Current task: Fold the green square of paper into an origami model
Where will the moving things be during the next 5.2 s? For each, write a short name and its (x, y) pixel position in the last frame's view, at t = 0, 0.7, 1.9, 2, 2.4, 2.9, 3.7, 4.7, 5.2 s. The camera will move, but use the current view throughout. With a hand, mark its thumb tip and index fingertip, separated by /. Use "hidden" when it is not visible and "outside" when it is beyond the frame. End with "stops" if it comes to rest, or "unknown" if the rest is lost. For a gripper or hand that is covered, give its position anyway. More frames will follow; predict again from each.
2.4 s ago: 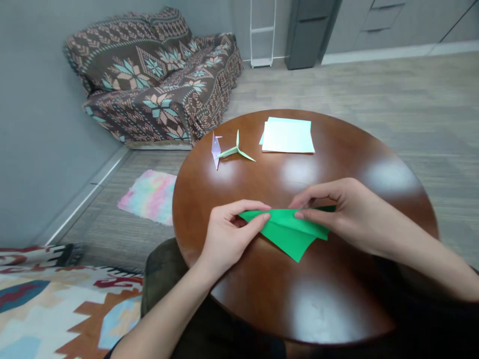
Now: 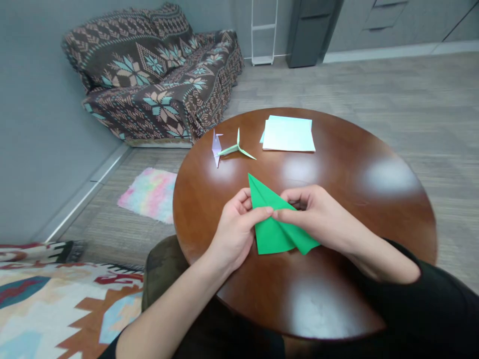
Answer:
green origami paper: (274, 222) (274, 226) (273, 230) (273, 232) (273, 233) (286, 236) (283, 232) (266, 211) (265, 196)
left hand: (279, 209)/(266, 197) (273, 205)/(257, 194) (267, 199)/(258, 203) (261, 195)/(250, 200) (250, 185)/(243, 192) (281, 203)/(268, 213) (273, 191)/(260, 202) (266, 196)/(258, 194) (256, 186)/(242, 186)
right hand: (275, 220)/(280, 222) (274, 223)/(280, 227) (273, 227)/(282, 231) (273, 229)/(281, 232) (272, 229)/(282, 234) (272, 222)/(277, 218) (274, 225)/(289, 226) (279, 223)/(281, 208) (287, 197)/(293, 199)

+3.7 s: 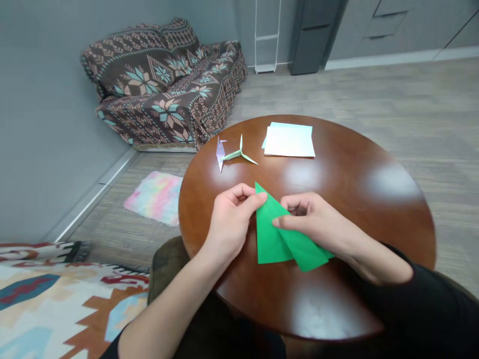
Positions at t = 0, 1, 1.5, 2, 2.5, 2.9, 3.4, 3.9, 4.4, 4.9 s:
green origami paper: (281, 233) (266, 214) (265, 199) (281, 200) (306, 190) (305, 208) (298, 205) (289, 231) (271, 234) (279, 227)
left hand: (272, 195)/(260, 205) (266, 199)/(258, 197) (256, 190)/(244, 189) (275, 189)/(269, 181) (293, 210)/(289, 183) (295, 199)/(290, 192) (290, 188)/(286, 185) (306, 210)/(305, 205) (293, 223)/(290, 213) (293, 229)/(287, 228)
right hand: (273, 227)/(287, 228) (278, 225)/(280, 211) (286, 200)/(292, 203) (297, 194)/(300, 195) (316, 180)/(306, 181) (327, 182)/(312, 181) (308, 195)/(315, 200) (303, 206)/(299, 205) (305, 219)/(300, 212) (304, 219)/(308, 216)

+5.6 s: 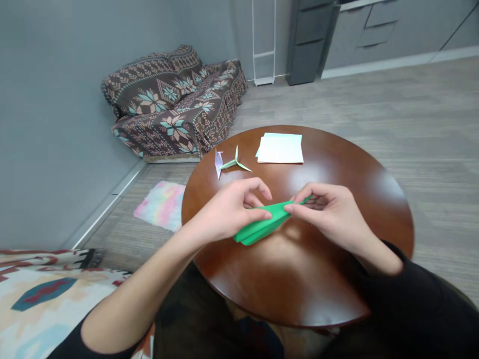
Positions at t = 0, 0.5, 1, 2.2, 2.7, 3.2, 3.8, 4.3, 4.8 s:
green origami paper: (265, 222) (268, 222) (268, 217) (253, 228) (261, 230) (259, 231) (260, 231) (263, 238) (266, 236)
left hand: (273, 218)/(269, 206) (273, 222)/(271, 216) (272, 221)/(270, 216) (265, 226)/(264, 225) (273, 229)/(271, 227) (271, 229)/(268, 226) (271, 229)/(268, 226) (279, 236)/(275, 230) (281, 225)/(284, 219)
right hand: (281, 213)/(296, 211) (282, 208)/(301, 200) (286, 205)/(290, 196) (289, 205)/(291, 207) (282, 214)/(289, 218) (293, 197)/(294, 208) (288, 206)/(293, 213) (281, 215)/(283, 218) (281, 210)/(283, 214)

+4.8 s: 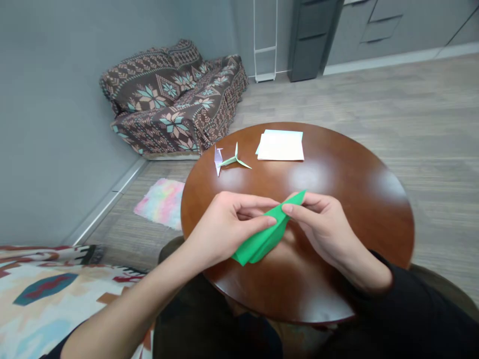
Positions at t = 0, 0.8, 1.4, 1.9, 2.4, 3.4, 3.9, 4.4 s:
green origami paper: (265, 233) (283, 267) (286, 275) (280, 268) (280, 269) (285, 273) (282, 265) (282, 263)
left hand: (281, 222)/(284, 216) (296, 216)/(283, 219) (276, 195)/(267, 202) (286, 214)/(273, 214) (283, 212)/(272, 214) (279, 217)/(269, 220) (275, 203)/(266, 211) (282, 218)/(275, 219)
right hand: (281, 207)/(283, 211) (269, 229)/(283, 231) (262, 239)/(288, 239) (264, 229)/(283, 231) (265, 229)/(284, 232) (265, 227)/(271, 225) (267, 223)/(278, 229) (267, 224)/(279, 231)

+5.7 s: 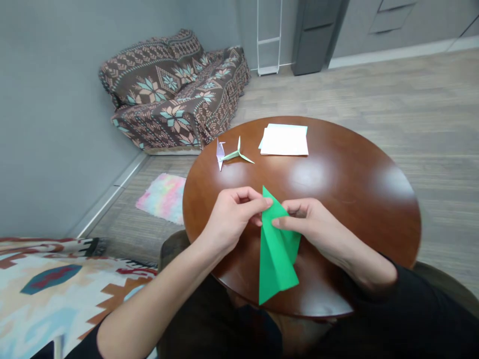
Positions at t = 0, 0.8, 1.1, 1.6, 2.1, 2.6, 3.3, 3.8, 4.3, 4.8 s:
green origami paper: (277, 247) (274, 235) (275, 238) (275, 242) (277, 242) (277, 237) (275, 231) (282, 208) (287, 200) (290, 204)
left hand: (279, 201)/(267, 212) (283, 206)/(273, 208) (278, 202)/(264, 207) (267, 187)/(258, 194) (279, 206)/(265, 213) (279, 199)/(264, 207) (275, 193)/(262, 202) (284, 206)/(272, 205) (280, 194)/(276, 192) (273, 192)/(279, 189)
right hand: (271, 225)/(274, 228) (275, 220)/(278, 221) (274, 222)/(283, 226) (273, 223)/(278, 227) (275, 222)/(279, 225) (278, 223)/(279, 225) (276, 225)/(280, 226) (279, 201)/(287, 207) (292, 192)/(291, 199) (282, 208)/(281, 205)

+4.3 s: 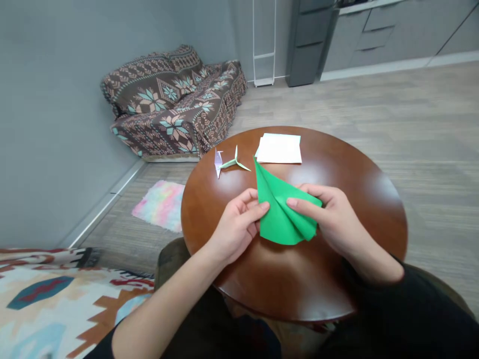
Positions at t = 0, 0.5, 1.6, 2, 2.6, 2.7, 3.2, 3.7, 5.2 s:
green origami paper: (281, 208) (284, 212) (299, 241) (296, 240) (288, 236) (282, 237) (281, 246) (279, 249) (259, 210)
left hand: (274, 203)/(271, 201) (268, 201)/(273, 198) (270, 199)/(271, 202) (250, 184)/(253, 187) (264, 194)/(262, 198) (265, 193)/(262, 196) (268, 199)/(266, 206) (259, 193)/(254, 198) (256, 199)/(257, 195)
right hand: (285, 201)/(285, 207) (277, 215)/(276, 213) (277, 214)/(278, 224) (275, 217)/(279, 227) (266, 218)/(268, 223) (262, 220)/(267, 223) (264, 209)/(266, 209) (259, 224)/(262, 226) (276, 212)/(273, 217)

